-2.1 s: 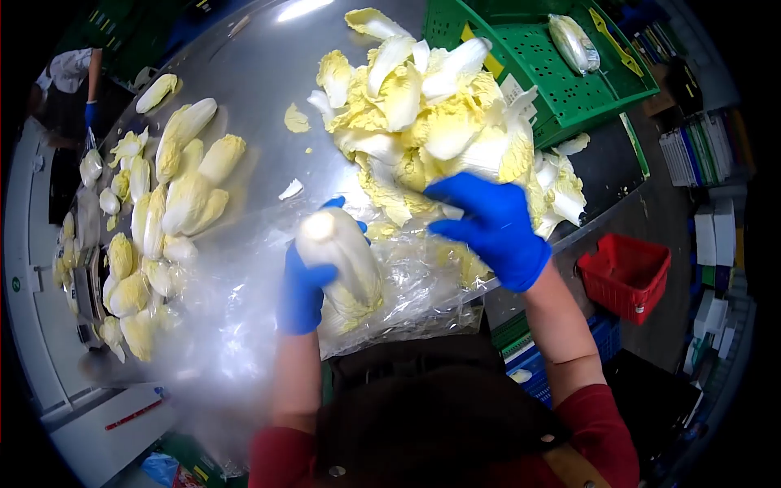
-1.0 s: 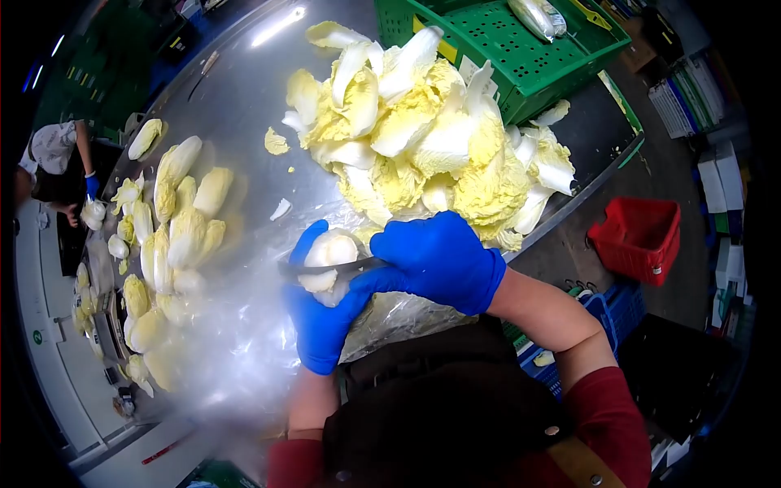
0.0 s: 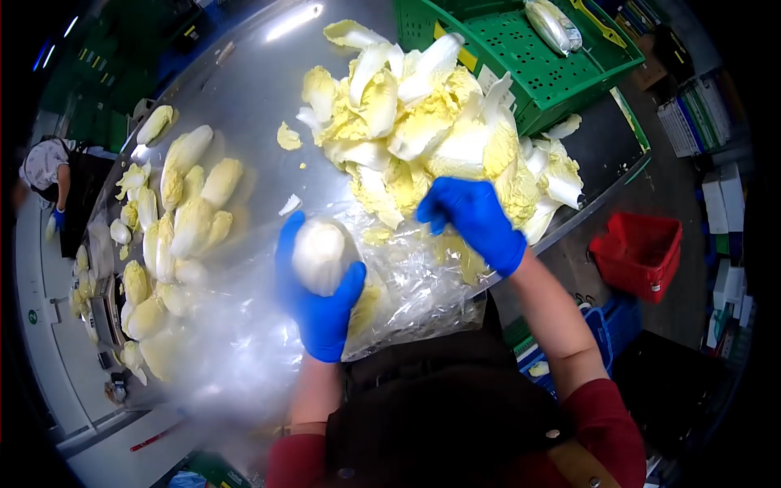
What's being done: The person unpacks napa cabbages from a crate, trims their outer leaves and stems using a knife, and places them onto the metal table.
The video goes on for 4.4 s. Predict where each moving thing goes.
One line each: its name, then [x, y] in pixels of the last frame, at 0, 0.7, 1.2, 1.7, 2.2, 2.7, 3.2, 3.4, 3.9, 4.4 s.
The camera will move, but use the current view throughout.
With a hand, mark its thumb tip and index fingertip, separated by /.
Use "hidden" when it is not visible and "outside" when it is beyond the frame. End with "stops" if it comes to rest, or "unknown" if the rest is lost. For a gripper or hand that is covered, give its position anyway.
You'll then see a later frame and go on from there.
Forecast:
curved knife: [386, 230] [407, 211] [402, 206] [516, 70] [561, 17] outside outside outside [474, 58] [353, 256]
napa cabbage: [327, 259] [281, 249] [187, 196] [192, 222] stops
napa cabbage: [547, 27] [547, 27] [547, 27] [547, 27] [547, 27] [548, 19] [550, 11] outside [235, 167] [215, 253]
napa cabbage: [561, 23] [561, 23] [561, 23] [561, 23] [561, 23] [567, 24] [574, 25] [577, 0] [360, 169] [265, 294]
clear plastic bag: [554, 26] [554, 26] [554, 26] [554, 26] [554, 26] [558, 22] [563, 18] outside [316, 165] [231, 277]
left hand: [358, 267]/[294, 221] [220, 233]/[250, 191] [148, 232]/[160, 202] [140, 216]/[141, 194] [346, 257]/[341, 270] unknown
right hand: [435, 193]/[420, 196] [407, 239]/[393, 236] [399, 228]/[385, 231] [458, 148]/[451, 154] [569, 27]/[570, 29] unknown

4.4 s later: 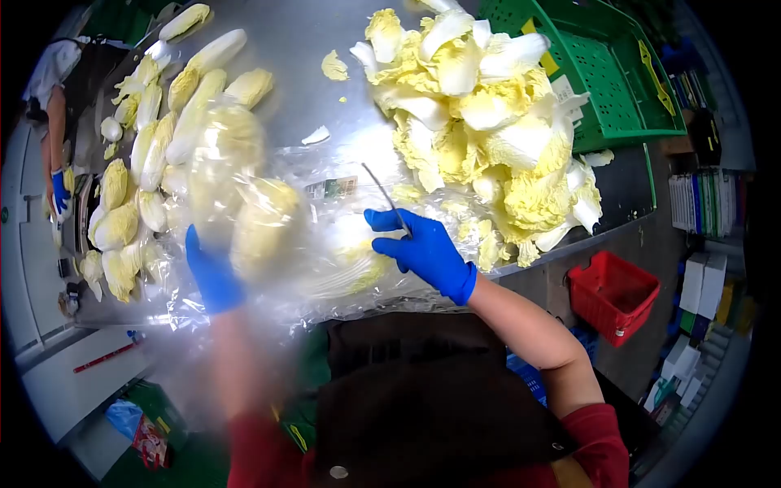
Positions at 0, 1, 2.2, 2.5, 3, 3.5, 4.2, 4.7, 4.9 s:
curved knife: [393, 207] [384, 228] [397, 258] [435, 241] [460, 235] [501, 224] [492, 217] [485, 212] [485, 201]
napa cabbage: [348, 268] [348, 268] [349, 284] [367, 293] [370, 209] [457, 210] [440, 217] [438, 211] [436, 211]
napa cabbage: [223, 165] [297, 193] [306, 189] [310, 182] stops
napa cabbage: [266, 226] [302, 246] [307, 235] [311, 232] hidden hidden hidden hidden hidden
clear plastic bag: [244, 195] [295, 219] [301, 212] [279, 204] stops
left hand: [190, 230]/[206, 211] [248, 209]/[265, 207] [249, 204]/[274, 195] [255, 206]/[247, 202] [357, 220]/[336, 175] [485, 257]/[461, 156] [474, 262]/[443, 167] [473, 252]/[440, 159] [470, 253]/[436, 162]
right hand: [379, 245]/[375, 225] [377, 256]/[379, 239] [377, 297]/[374, 261] [418, 302]/[401, 272] [447, 280]/[438, 222] [513, 257]/[532, 224] [540, 173]/[528, 164] [508, 236]/[523, 220] [510, 226]/[524, 209]

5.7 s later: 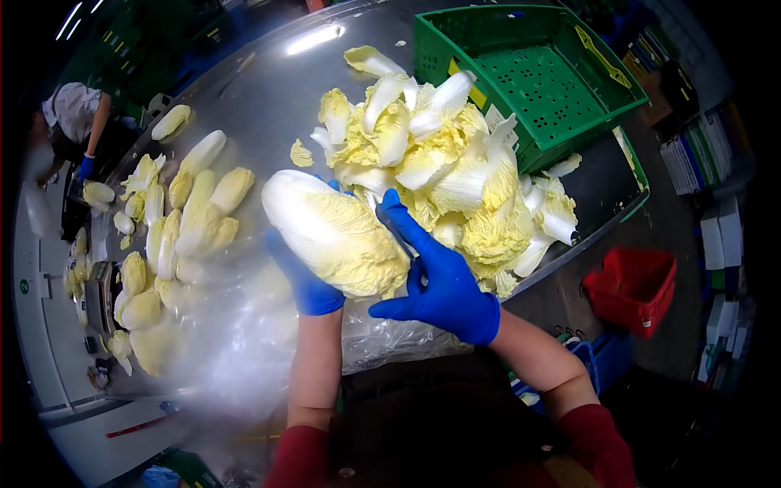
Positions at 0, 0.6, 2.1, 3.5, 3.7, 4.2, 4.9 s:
curved knife: [393, 229] hidden hidden [516, 184] [554, 140] [373, 158] [418, 206]
napa cabbage: [334, 234] [346, 260] [323, 227] [327, 244] [315, 245] [373, 246] [330, 229]
cabbage leaf: hidden hidden hidden [409, 233] [447, 103] hidden hidden
left hand: [278, 223]/[303, 188] [332, 284]/[334, 213] [272, 230]/[283, 199] [272, 228]/[301, 208] [259, 237]/[282, 216] [345, 229]/[333, 205] [238, 243]/[274, 206]
right hand: [376, 301]/[392, 206] [368, 279]/[368, 191] [399, 222]/[419, 149] [441, 196]/[440, 149] [507, 113]/[526, 78] [363, 204]/[370, 183] [376, 249]/[370, 209]

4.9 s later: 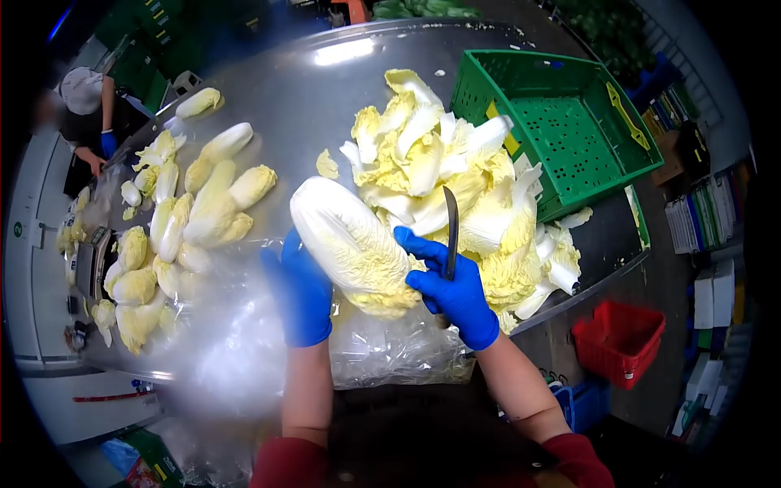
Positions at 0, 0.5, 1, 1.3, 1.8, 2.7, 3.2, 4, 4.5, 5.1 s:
curved knife: [451, 244] [427, 262] [407, 311] [395, 323] [371, 288] [338, 239] [344, 279] [339, 321] [417, 304] [405, 288]
napa cabbage: [354, 248] [330, 274] [179, 222] [212, 216] stops
napa cabbage: [302, 278] [302, 278] [302, 278] [302, 278] [302, 278] [335, 281] [335, 297] stops
napa cabbage: hidden hidden [311, 317] [311, 317] [311, 317] [335, 317] [325, 325] [332, 348] stops
clear plastic bag: [269, 293] [269, 293] [269, 293] [269, 293] [302, 291] [335, 295] [325, 308] [334, 325] [342, 332] [350, 316]
left hand: [267, 247]/[304, 216] [262, 257]/[309, 223] [155, 235]/[163, 213] [130, 232]/[137, 211] [322, 310]/[303, 279] [317, 289]/[310, 269] [322, 289]/[319, 268] [316, 319]/[305, 295] [322, 321]/[315, 298] [389, 359]/[373, 352]
right hand: [406, 278]/[404, 238] [389, 288]/[385, 262] [377, 334]/[377, 307] [371, 346]/[361, 325] [372, 294]/[367, 273] [341, 265]/[346, 260] [353, 302]/[341, 257] [357, 328]/[350, 322] [407, 329]/[407, 316] [410, 308]/[413, 288]

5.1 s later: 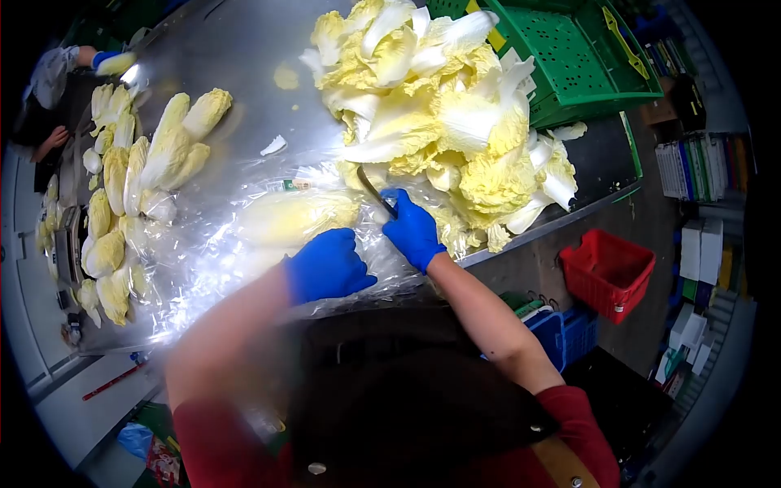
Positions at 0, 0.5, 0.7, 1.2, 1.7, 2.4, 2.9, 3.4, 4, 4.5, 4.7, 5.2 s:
curved knife: [381, 199] [375, 197] [378, 197] [346, 203] [371, 187] [392, 199] [413, 212] [428, 127] [386, 181] [383, 199] [390, 217] [395, 247]
napa cabbage: [299, 217] [299, 217] [299, 217] [294, 225] [283, 235] [323, 213] [379, 202] [346, 227] [351, 198] [342, 209] [351, 241] [359, 259]
clear plastic bag: [311, 232] [279, 250] [279, 250] [381, 258] stops
left hand: [366, 283]/[347, 276] [190, 278]/[178, 289] [195, 273]/[189, 277] [247, 237]/[234, 229] [206, 254]/[202, 231] [348, 255]/[297, 161] [411, 250]/[366, 149] [371, 260]/[345, 180] [378, 227]/[336, 143] [347, 243]/[335, 165] [346, 242]/[346, 195] [358, 256]/[368, 218]
right hand: [387, 222]/[390, 199] [380, 215]/[384, 199] [378, 219]/[383, 197] [345, 231]/[354, 195] [348, 242]/[357, 207] [459, 226]/[461, 204] [446, 219]/[455, 205] [451, 145]/[451, 145] [424, 178]/[426, 174] [416, 188]/[423, 182] [420, 200]/[425, 193] [425, 222]/[428, 216]

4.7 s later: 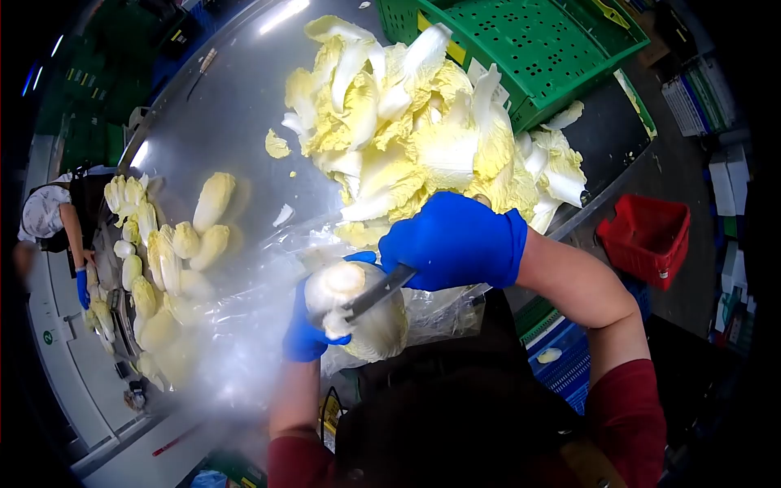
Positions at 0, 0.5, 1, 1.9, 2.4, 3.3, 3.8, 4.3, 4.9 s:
curved knife: [376, 293] [388, 315] [387, 268] [445, 220] [405, 225] [590, 62] [478, 225] [339, 295] [364, 266]
napa cabbage: [358, 307] [366, 324] [361, 320] [330, 245] [404, 287] [336, 303] [331, 294] [351, 335] [359, 318]
long cabbage leaf: hidden hidden hidden hidden hidden [463, 107] [394, 114] stops
left hand: [350, 313]/[346, 265] [362, 324]/[367, 285] [337, 296]/[357, 275] [252, 242]/[278, 192] [333, 261]/[357, 226] [265, 342]/[267, 284] [243, 348]/[246, 261] [342, 355]/[306, 290] [305, 332]/[311, 283]
right hand: [401, 270]/[404, 262] [411, 287]/[413, 281] [421, 254]/[425, 249] [414, 261]/[406, 225] [400, 285]/[393, 195] [555, 56]/[539, 20] [436, 280]/[413, 233] [348, 351]/[328, 284] [358, 321]/[351, 257]

